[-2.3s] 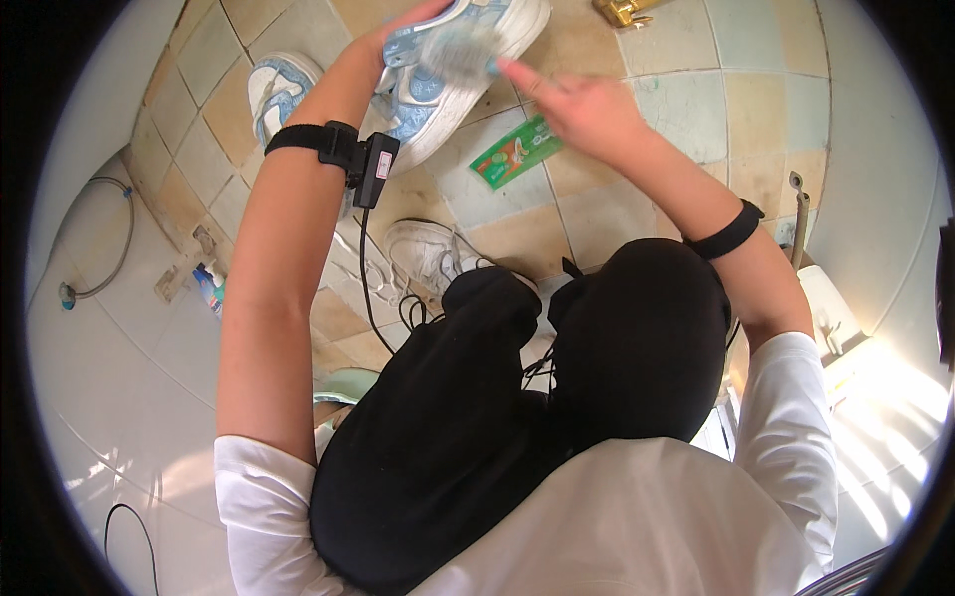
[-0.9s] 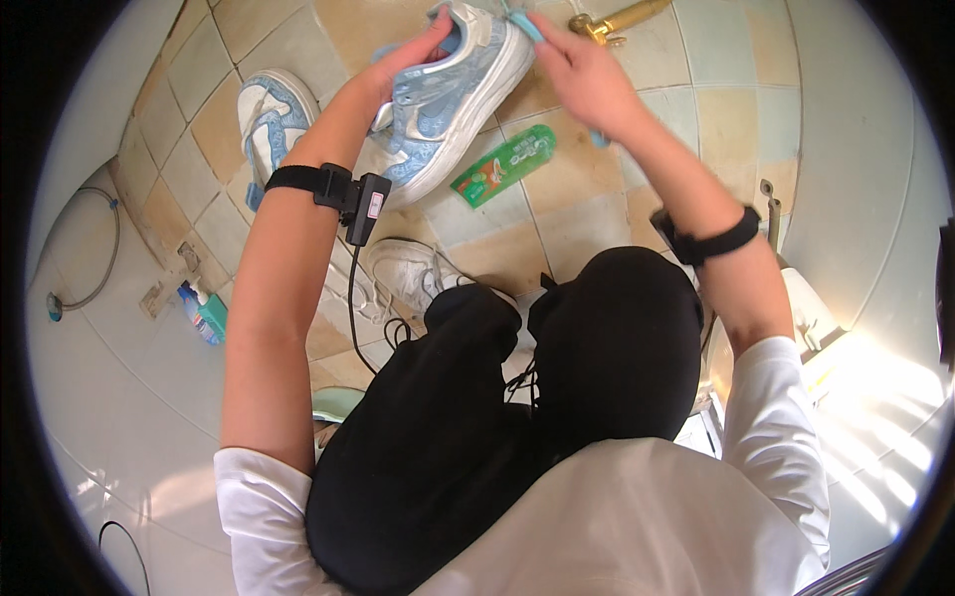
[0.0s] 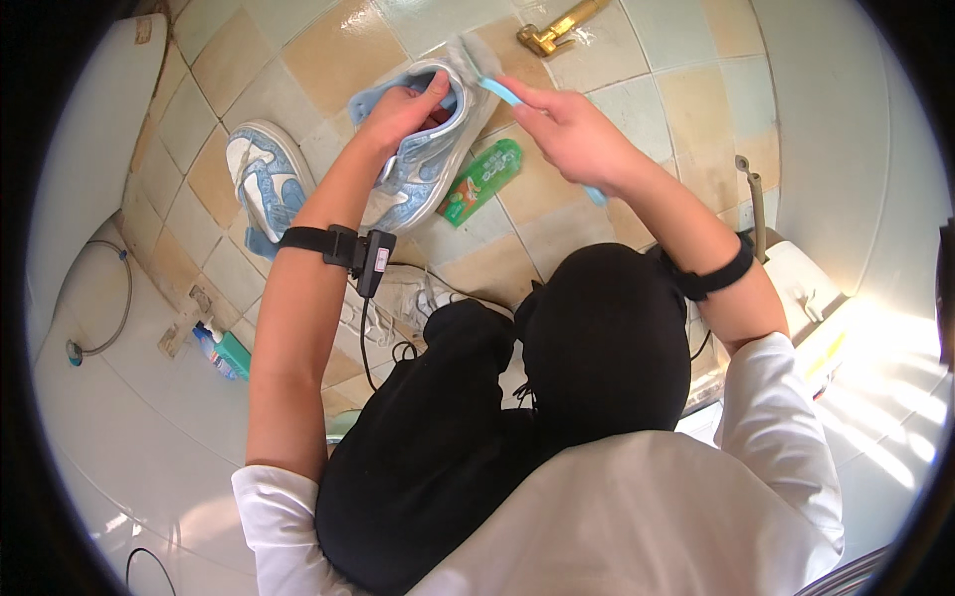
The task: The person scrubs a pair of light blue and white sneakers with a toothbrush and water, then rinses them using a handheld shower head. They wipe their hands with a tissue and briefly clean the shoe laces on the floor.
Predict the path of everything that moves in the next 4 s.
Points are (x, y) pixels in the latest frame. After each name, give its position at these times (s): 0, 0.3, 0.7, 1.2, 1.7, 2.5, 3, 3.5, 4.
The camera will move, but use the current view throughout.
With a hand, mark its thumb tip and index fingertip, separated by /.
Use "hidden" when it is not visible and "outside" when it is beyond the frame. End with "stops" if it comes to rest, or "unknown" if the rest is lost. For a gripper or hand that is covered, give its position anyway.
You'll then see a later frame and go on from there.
light blue scrub brush: (515, 101) (500, 91) (527, 107) (543, 138) (540, 121) (542, 114) (476, 90) (490, 71) (519, 94)
left hand: (445, 70)/(444, 116) (485, 103)/(453, 129) (479, 101)/(452, 135) (479, 114)/(452, 136) (478, 112)/(447, 138) (492, 114)/(450, 140) (503, 104)/(471, 91) (507, 107)/(456, 124) (503, 111)/(456, 125)
right hand: (516, 114)/(499, 91) (506, 98)/(489, 68) (539, 122)/(520, 103) (545, 144)/(524, 121) (543, 129)/(523, 100) (543, 115)/(520, 96) (486, 101)/(471, 84) (494, 81)/(483, 61) (516, 96)/(503, 79)

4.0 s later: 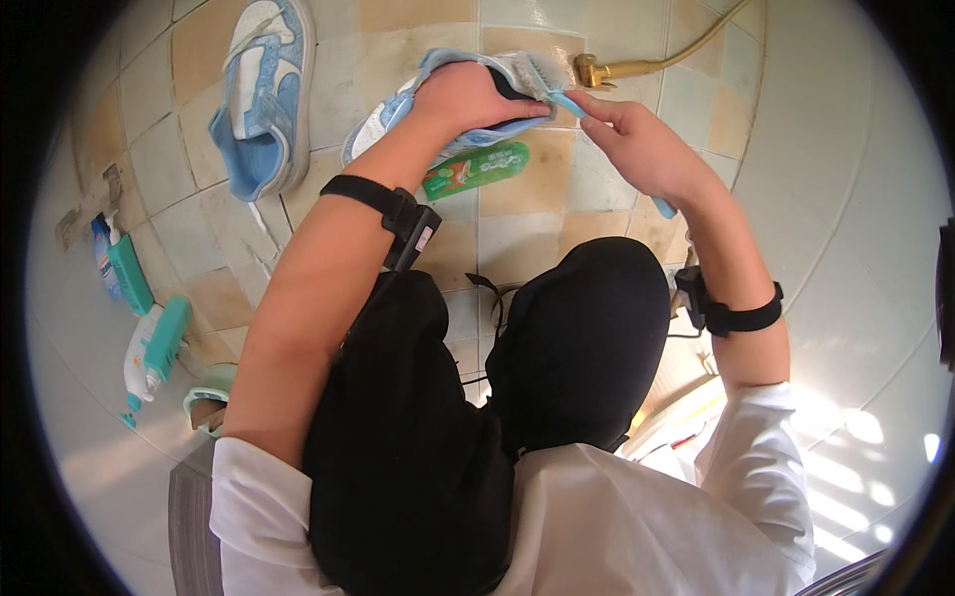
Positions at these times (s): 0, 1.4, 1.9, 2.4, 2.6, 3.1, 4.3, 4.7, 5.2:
light blue and white sneaker: (440, 112) (369, 99) (373, 102) (367, 105) (359, 106) (368, 95) (367, 85) stops
light blue scrub brush: (575, 110) (426, 105) (456, 80) (467, 79) (475, 69) (514, 70) (497, 98) (508, 88) (492, 95)
left hand: (541, 115)/(478, 103) (436, 102)/(432, 81) (446, 101)/(442, 82) (455, 102)/(446, 83) (451, 101)/(445, 77) (451, 97)/(445, 74) (454, 82)/(441, 53) stops
right hand: (579, 113)/(562, 90) (467, 136)/(429, 100) (488, 107)/(454, 69) (500, 114)/(464, 76) (498, 109)/(463, 69) (513, 82)/(514, 51) (498, 112)/(502, 82) (499, 109)/(498, 70) (500, 109)/(495, 70)

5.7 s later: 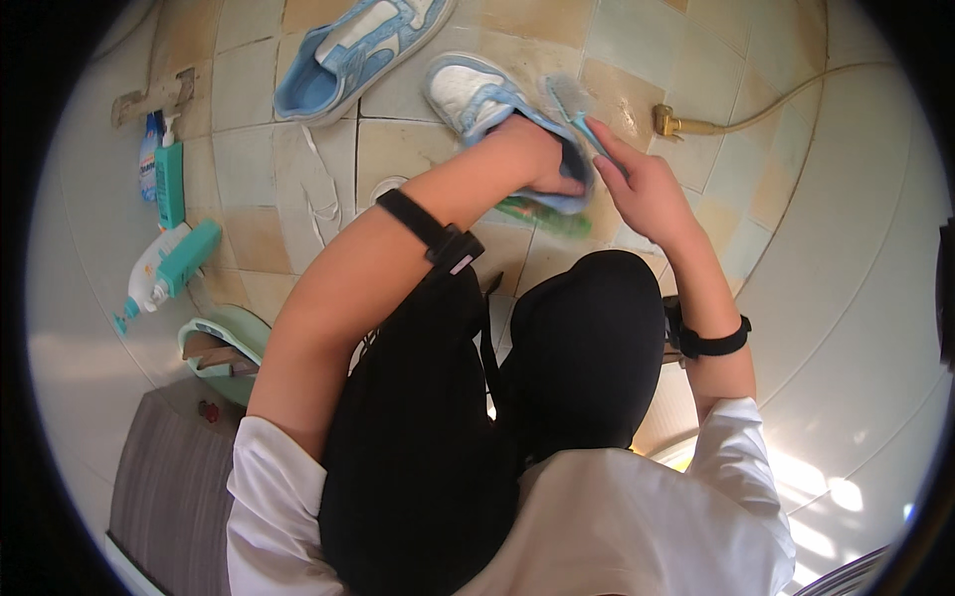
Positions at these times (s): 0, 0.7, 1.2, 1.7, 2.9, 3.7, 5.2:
light blue and white sneaker: (492, 116) (516, 123) (525, 105) (509, 71) stops
light blue scrub brush: (588, 131) (483, 74) (555, 72) (535, 76) (525, 127) (667, 130) (674, 242)
brass handheld spray head with hose: (679, 124) (679, 124) (679, 124) (679, 124) (679, 124) (679, 124) (607, 112)
green cleaner tube: (543, 218) (527, 272) stops
left hand: (582, 179)/(556, 135) (575, 208)/(561, 151) (550, 178)/(543, 150) (538, 118)/(532, 88) (517, 130)/(522, 105) (513, 123)/(528, 83) (524, 106)/(536, 66)
right hand: (602, 160)/(591, 118) (547, 94)/(508, 81) (594, 100)/(570, 72) (560, 97)/(540, 68) (555, 130)/(536, 96) (666, 157)/(681, 129) (609, 132)/(615, 106)

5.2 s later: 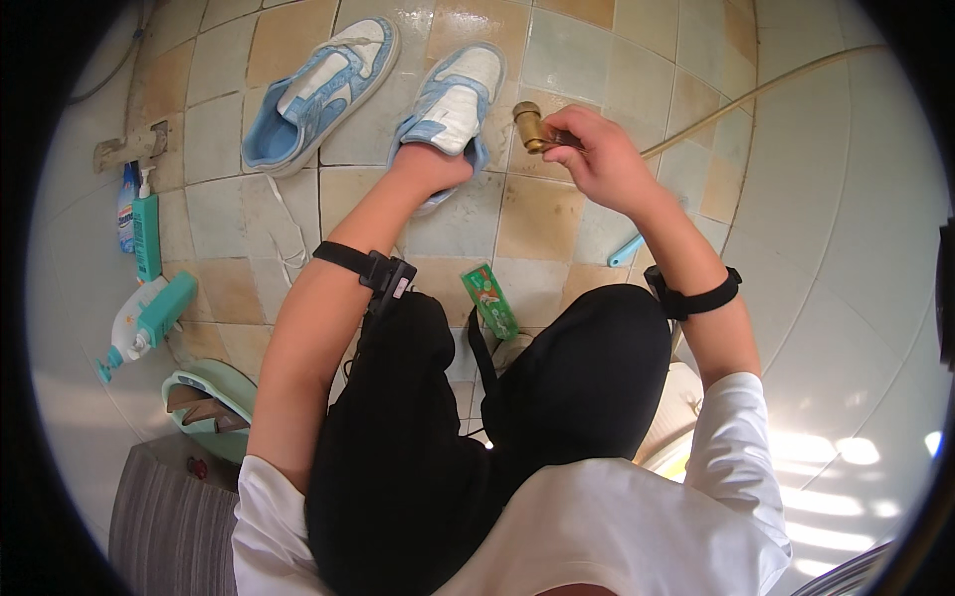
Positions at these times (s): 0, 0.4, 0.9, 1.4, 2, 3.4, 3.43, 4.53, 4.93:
light blue and white sneaker: (448, 116) (447, 116) (449, 116) (460, 130) hidden (473, 117) (474, 117) (471, 89) (476, 86)
brass handheld spray head with hose: (537, 133) (511, 128) (499, 101) (502, 104) (500, 131) (533, 179) (532, 176) (553, 206) (547, 197)
left hand: (466, 142)/(474, 104) (469, 143)/(474, 103) (479, 145)/(478, 106) (504, 163)/(504, 130) unknown
right hand: (542, 151)/(544, 127) (519, 145)/(521, 124) (517, 114)/(511, 98) (520, 118)/(514, 105) (515, 144)/(511, 127) (544, 198)/(541, 168) (545, 197)/(542, 166) (565, 219)/(561, 196) (554, 213)/(555, 191)

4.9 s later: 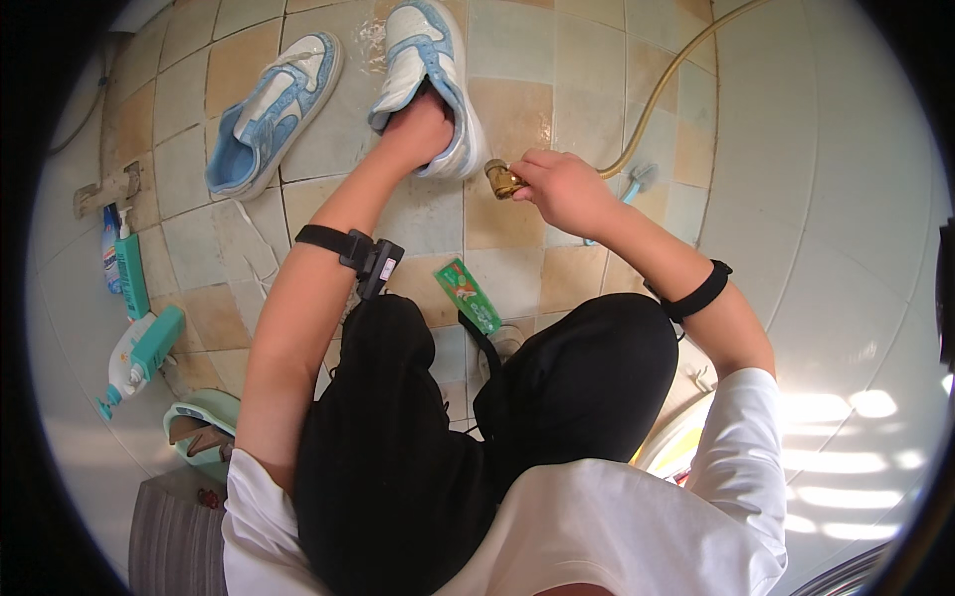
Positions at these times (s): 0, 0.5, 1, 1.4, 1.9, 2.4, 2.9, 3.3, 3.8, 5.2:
light blue and white sneaker: (425, 82) (420, 69) (465, 71) (489, 53) (478, 74) (474, 100) (465, 104) (456, 112) (400, 143) (447, 122)
brass handheld spray head with hose: (507, 180) (526, 182) (568, 168) (569, 157) (555, 148) (537, 123) (562, 105) (604, 162) (541, 200) (538, 195)
left hand: (449, 105)/(446, 71) (396, 142)/(387, 132) (518, 52)/(498, 70) (511, 105)/(496, 88) (492, 79)/(488, 65) (493, 67)/(489, 64) (460, 97)/(465, 95) (416, 167)/(421, 160) (470, 191)/(448, 177) (473, 207)/(488, 188)
right hand: (516, 196)/(515, 173) (534, 195)/(532, 174) (576, 189)/(581, 163) (572, 178)/(582, 160) (565, 165)/(569, 144) (537, 148)/(541, 135) (566, 122)/(570, 108) (615, 185)/(614, 155) (553, 218)/(551, 194) (554, 212)/(548, 187)

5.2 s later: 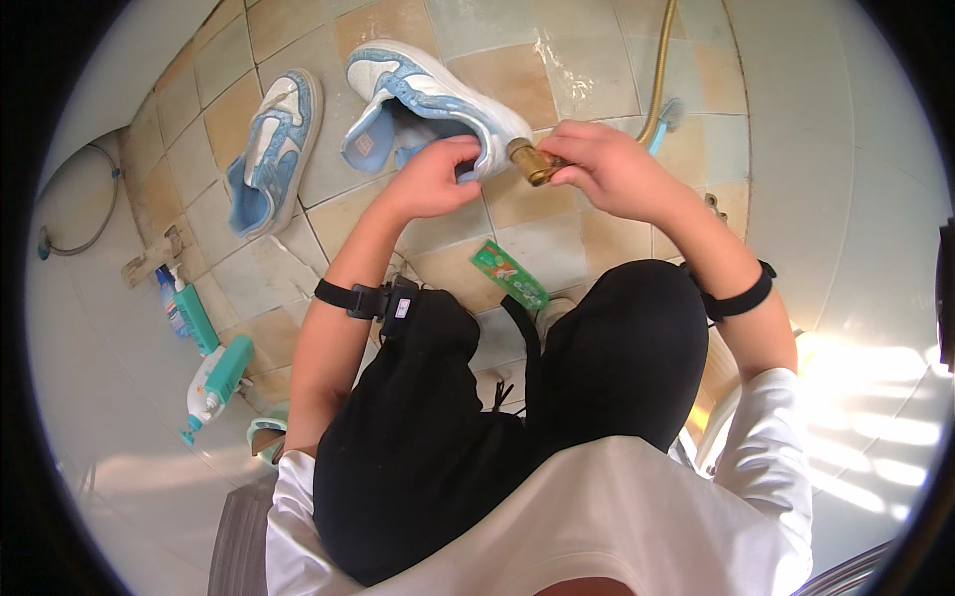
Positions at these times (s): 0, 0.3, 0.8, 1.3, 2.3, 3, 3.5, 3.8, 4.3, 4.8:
light blue and white sneaker: (430, 113) (424, 132) (424, 129) (430, 74) (454, 99) (448, 96) (431, 124) (445, 132) (452, 139) (456, 139)
brass handheld spray head with hose: (534, 162) (516, 175) (490, 152) (528, 59) (436, 142) (429, 110) (470, 15) (488, 38) (491, 96) (460, 58)
left hand: (480, 189)/(492, 166) (476, 167)/(467, 155) (465, 163)/(470, 154) (454, 128)/(439, 98) (498, 144)/(495, 122) (487, 137)/(485, 112) (427, 144)/(422, 130) (454, 67)/(436, 93) (448, 104)/(451, 100) (458, 102)/(451, 102)
right hand: (555, 177)/(544, 151) (536, 190)/(523, 166) (514, 167)/(499, 144) (542, 82)/(533, 65) (456, 151)/(449, 128) (444, 119)/(439, 105) (485, 25)/(481, 16) (505, 49)/(500, 39) (509, 113)/(499, 89) (476, 69)/(469, 57)

